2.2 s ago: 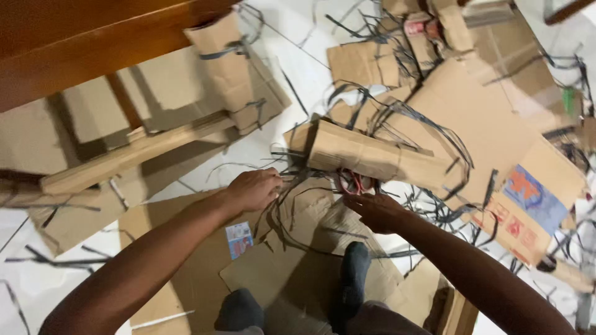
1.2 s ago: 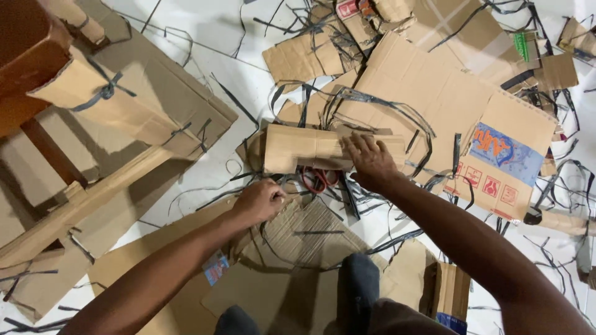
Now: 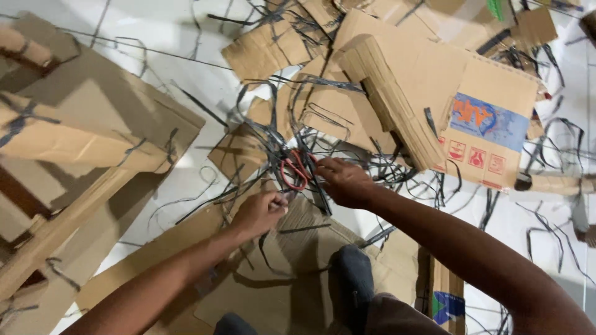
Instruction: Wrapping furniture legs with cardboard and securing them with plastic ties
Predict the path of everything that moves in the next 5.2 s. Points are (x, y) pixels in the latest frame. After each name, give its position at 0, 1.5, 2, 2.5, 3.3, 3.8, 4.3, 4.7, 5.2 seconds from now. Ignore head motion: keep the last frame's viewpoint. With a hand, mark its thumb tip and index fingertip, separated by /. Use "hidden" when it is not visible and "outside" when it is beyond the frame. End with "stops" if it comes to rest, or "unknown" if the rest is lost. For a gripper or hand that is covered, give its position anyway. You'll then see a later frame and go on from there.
thin black plastic tie: (275, 209) (236, 182) (242, 203) (245, 195) (209, 213) (206, 217) (180, 201) (153, 196) (116, 187)
left hand: (283, 208)/(284, 203) (183, 158)/(198, 169) (233, 187)/(241, 196) (222, 186)/(227, 197) (113, 195)/(94, 179) (132, 185)/(124, 174) (113, 186)/(99, 184) (115, 173)/(104, 184) (88, 182)/(71, 175)
right hand: (323, 185)/(315, 173) (294, 199)/(295, 197) (251, 205)/(250, 195) (263, 201)/(264, 203) (214, 214)/(221, 215) (212, 219)/(219, 217) (182, 202)/(190, 201) (150, 197)/(154, 199) (133, 181)/(135, 182)

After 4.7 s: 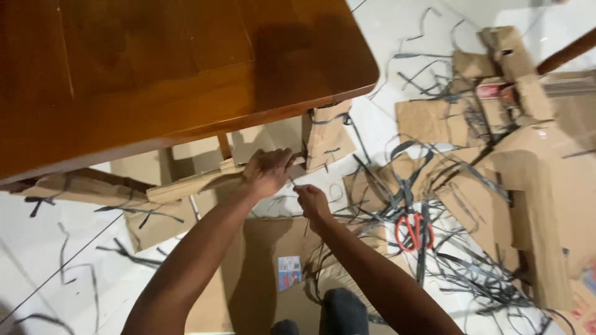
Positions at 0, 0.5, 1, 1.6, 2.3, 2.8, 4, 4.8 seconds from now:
thin black plastic tie: (297, 189) (289, 170) (292, 164) (290, 169) (290, 169) (289, 169) (287, 164) (288, 163)
left hand: (298, 160)/(281, 163) (284, 158)/(274, 146) (287, 160)/(284, 157) (288, 157)/(288, 157) (289, 162)/(293, 159) (289, 163)/(295, 159) (285, 160)/(286, 160) (287, 158)/(287, 156)
right hand: (295, 189)/(296, 191) (294, 169)/(296, 172) (296, 171)/(289, 164) (291, 183)/(289, 173) (299, 186)/(288, 174) (291, 178)/(285, 178) (292, 167)/(292, 167) (288, 166)/(291, 170)

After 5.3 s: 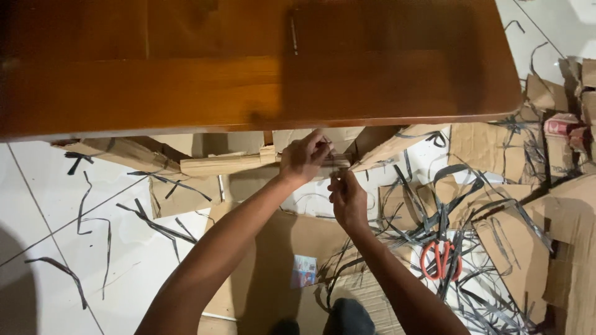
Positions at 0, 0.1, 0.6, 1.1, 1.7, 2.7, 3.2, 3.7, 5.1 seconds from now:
left hand: (329, 144)/(327, 147) (332, 141)/(328, 141) (328, 138)/(327, 141) (332, 145)/(326, 145) (334, 157)/(327, 155) (326, 162)/(326, 158) (326, 164)/(327, 159) (325, 164)/(327, 158) (330, 160)/(328, 161)
right hand: (336, 181)/(334, 177) (336, 178)/(331, 174) (341, 183)/(334, 183) (337, 184)/(333, 172) (334, 169)/(329, 167) (333, 168)/(337, 167) (335, 165)/(334, 168) (335, 163)/(337, 165) (333, 167)/(333, 168)

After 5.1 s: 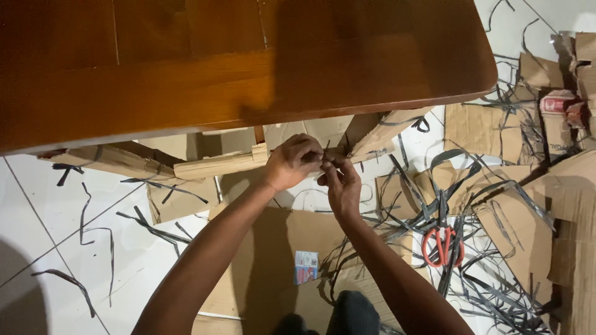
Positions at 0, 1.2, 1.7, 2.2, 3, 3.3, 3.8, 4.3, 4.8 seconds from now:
left hand: (323, 155)/(320, 156) (321, 149)/(321, 151) (322, 150)/(320, 151) (323, 149)/(321, 148) (294, 153)/(294, 145) (305, 161)/(299, 153) (415, 256)/(430, 258) (441, 295)/(448, 300) (455, 298)/(471, 297)
right hand: (326, 161)/(326, 162) (325, 167)/(325, 170) (324, 173)/(326, 182) (322, 181)/(324, 189) (317, 229)/(322, 233) (345, 241)/(350, 249) (414, 275)/(415, 279) outside/(461, 329) (486, 329)/(487, 334)

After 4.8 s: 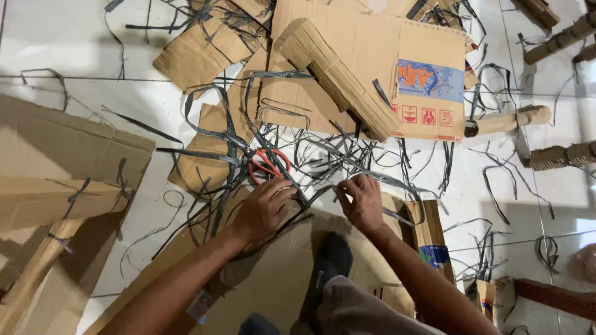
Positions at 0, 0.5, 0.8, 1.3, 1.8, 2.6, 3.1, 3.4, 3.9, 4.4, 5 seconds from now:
thin black plastic tie: hidden (384, 182) (384, 182) (389, 178) (394, 192) (308, 194) (239, 226) (203, 256) (155, 305) outside outside
left hand: (288, 204)/(295, 192) (289, 214)/(294, 208) (292, 215)/(297, 211) (293, 213)/(296, 210) (300, 212)/(303, 211) (304, 200)/(304, 195) (237, 225)/(235, 221) (200, 253)/(197, 247) (135, 296)/(144, 291) (70, 332)/(64, 326) (2, 321)/outside
right hand: (337, 191)/(341, 192) (389, 190)/(390, 183) (387, 191)/(388, 186) (393, 190)/(395, 177) (397, 198)/(398, 196) (317, 178)/(316, 174) (248, 219)/(246, 217) (214, 259)/(216, 256) (188, 299)/(198, 300) (109, 324)/(123, 329) outside

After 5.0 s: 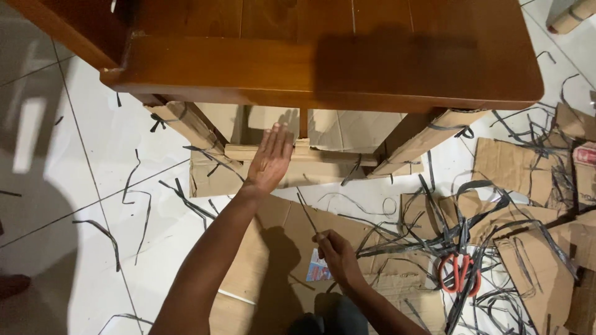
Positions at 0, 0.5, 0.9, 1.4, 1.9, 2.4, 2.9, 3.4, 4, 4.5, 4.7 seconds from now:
thin black plastic tie: (315, 228) (306, 207) (298, 177) (286, 175) (290, 171) (288, 154) (286, 155) (284, 160) (286, 156) (290, 155) (292, 154)
left hand: (286, 152)/(287, 136) (291, 165)/(288, 156) (284, 159)/(285, 152) (284, 151)/(281, 149) (286, 150)/(282, 155) (287, 148)/(282, 157) (287, 145)/(284, 149) (282, 145)/(281, 149) (286, 151)/(284, 152) (289, 160)/(288, 158) (286, 160)/(287, 156)
right hand: (319, 235)/(313, 244) (311, 211)/(306, 216) (297, 175)/(296, 175) (288, 180)/(286, 166) (296, 180)/(290, 181) (290, 170)/(288, 169) (295, 170)/(292, 168) (292, 175)/(288, 173) (289, 168)/(286, 166) (293, 156)/(292, 158) (291, 150)/(300, 153)

